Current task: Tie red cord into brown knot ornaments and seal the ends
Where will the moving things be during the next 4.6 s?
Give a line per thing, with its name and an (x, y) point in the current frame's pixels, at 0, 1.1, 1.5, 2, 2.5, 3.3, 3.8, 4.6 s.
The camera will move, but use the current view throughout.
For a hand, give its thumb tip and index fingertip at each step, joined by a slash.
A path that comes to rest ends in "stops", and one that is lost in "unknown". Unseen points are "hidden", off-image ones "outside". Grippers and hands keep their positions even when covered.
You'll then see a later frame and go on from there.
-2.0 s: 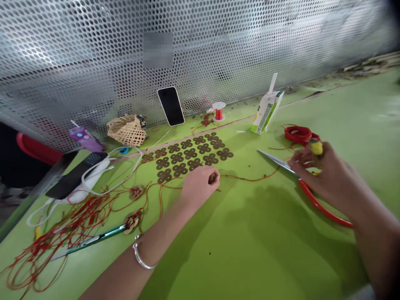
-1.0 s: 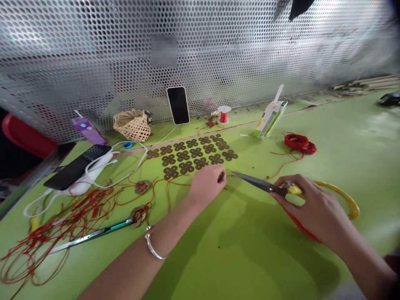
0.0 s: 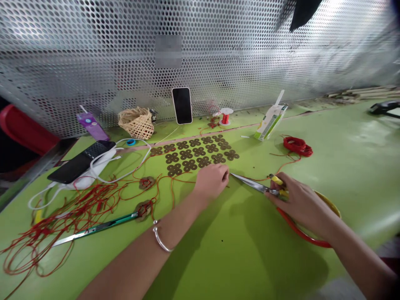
red and yellow handled scissors: (279, 195) (302, 185) (302, 186) (303, 186) (301, 186) (305, 187) (301, 190) (301, 190)
yellow lighter: (279, 182) (302, 174) (297, 176) (299, 176) (299, 176) (301, 185) (243, 207) (245, 199)
left hand: (224, 175)/(226, 179) (232, 176)/(234, 174) (231, 171)/(233, 174) (230, 174)/(231, 169) (232, 174)/(233, 175) (197, 202)/(200, 198) (199, 211)/(205, 209) (210, 218)/(213, 216)
right hand: (267, 191)/(276, 190) (287, 179)/(297, 178) (288, 182)/(292, 179) (288, 182)/(295, 181) (288, 182)/(295, 182) (290, 186)/(289, 184) (237, 216)/(227, 202) (226, 207)/(235, 210)

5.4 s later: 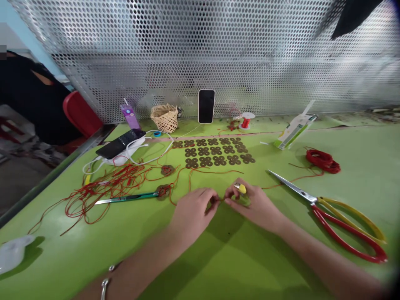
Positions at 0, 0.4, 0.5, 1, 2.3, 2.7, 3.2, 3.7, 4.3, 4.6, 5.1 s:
yellow lighter: (242, 191) (244, 187) (248, 180) (242, 189) (252, 180) (272, 183) (252, 184) (235, 188) (238, 187) (236, 190) (235, 190)
long red cord: (270, 187) (270, 187) (274, 187) (274, 187) (264, 180) (271, 182) (260, 181) stops
short red cord piece: hidden hidden hidden hidden hidden hidden (217, 185) (216, 174) (223, 164) (224, 165) (225, 168)
left hand: (213, 203)/(216, 204) (214, 203)/(216, 204) (213, 200)/(215, 202) (206, 173)/(205, 174) (220, 184)/(222, 185) (256, 193)/(256, 195) (213, 189)/(211, 200) (209, 177)/(205, 189) (215, 162)/(205, 176) (214, 161)/(199, 176) (219, 166)/(205, 179)
right hand: (228, 199)/(233, 200) (231, 193)/(241, 196) (236, 188)/(241, 190) (243, 178)/(242, 201) (246, 185)/(248, 191) (258, 190)/(252, 192) (251, 174)/(248, 192) (230, 178)/(232, 197) (237, 179)/(235, 196) (236, 183)/(234, 199) (237, 185)/(235, 202)

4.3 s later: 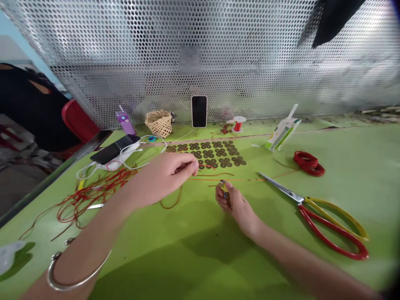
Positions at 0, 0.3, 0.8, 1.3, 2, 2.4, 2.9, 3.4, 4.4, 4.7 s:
yellow lighter: (225, 189) (222, 192) (221, 193) (221, 194) (222, 194) (232, 186) (233, 182) (246, 185) (258, 182) (258, 183)
long red cord: (249, 180) (249, 180) (249, 180) (249, 180) (249, 180) (249, 180) (227, 193) (236, 190) (246, 186) (246, 187)
short red cord piece: (206, 167) (207, 168) (210, 171) (209, 171) (210, 171) (209, 171) (201, 192) (199, 196) (203, 187) (202, 186)
left hand: (199, 166)/(190, 179) (198, 165)/(183, 179) (204, 169)/(191, 182) (204, 170)/(188, 182) (204, 171)/(188, 183) (202, 171)/(190, 184) (194, 189)/(181, 203) (192, 194)/(176, 204) (197, 188)/(189, 197) (197, 188)/(189, 197)
right hand: (223, 182)/(222, 198) (222, 185)/(222, 202) (223, 188)/(222, 205) (222, 187)/(222, 204) (222, 186)/(223, 203) (239, 176)/(229, 196) (228, 187)/(229, 186) (239, 187)/(236, 184) (252, 186)/(249, 184) (251, 187)/(247, 185)

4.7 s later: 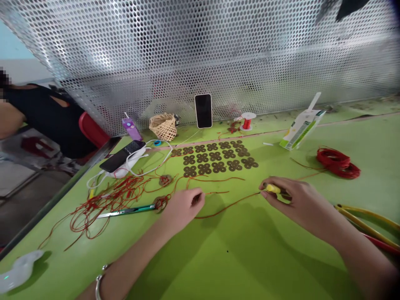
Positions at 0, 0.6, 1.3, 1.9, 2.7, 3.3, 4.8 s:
red and yellow handled scissors: (336, 211) (332, 208) (255, 217) (256, 220) (258, 220) (287, 227) (294, 256)
yellow lighter: (274, 189) (307, 187) (236, 207) (236, 212) (227, 215) (291, 221) (358, 147)
long red cord: (259, 193) (269, 192) (269, 192) (269, 192) (269, 192) (269, 192) (334, 124)
left hand: (204, 196)/(196, 206) (205, 198)/(199, 210) (206, 204)/(203, 212) (206, 204)/(204, 212) (212, 201)/(217, 198) (217, 196)/(217, 191) (375, 63)/(381, 53)
right hand: (265, 194)/(261, 191) (297, 195)/(303, 194) (243, 208)/(221, 201) (245, 213)/(225, 211) (241, 215)/(226, 208) (281, 224)/(270, 210) (339, 154)/(349, 157)

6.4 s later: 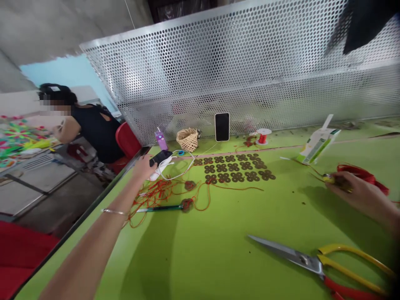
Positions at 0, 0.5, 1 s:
yellow lighter: (331, 179) (327, 181) (313, 188)
left hand: (158, 164)/(156, 158) (165, 160)/(156, 155) (173, 160)/(154, 147)
right hand: (327, 186)/(332, 180) (322, 188)/(324, 180) (293, 186)/(292, 174)

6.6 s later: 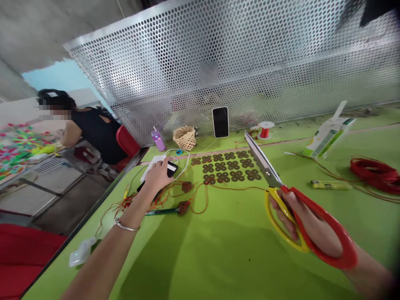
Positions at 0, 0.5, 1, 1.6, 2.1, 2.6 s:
red and yellow handled scissors: (279, 187) (281, 188) (280, 188) (287, 194) (323, 207) (323, 209)
brown knot ornament with red cord: (183, 208) (183, 208) (187, 210) (191, 213) stops
left hand: (172, 176)/(168, 158) (171, 175)/(170, 158) (210, 221)/(211, 217) (190, 214)/(197, 207) (192, 205)/(198, 206) (190, 207)/(193, 204)
right hand: (273, 201)/(264, 196) (285, 194)/(274, 213) (287, 201)/(276, 221) (294, 207)/(294, 195) (336, 214)/(333, 208) (329, 207)/(330, 206)

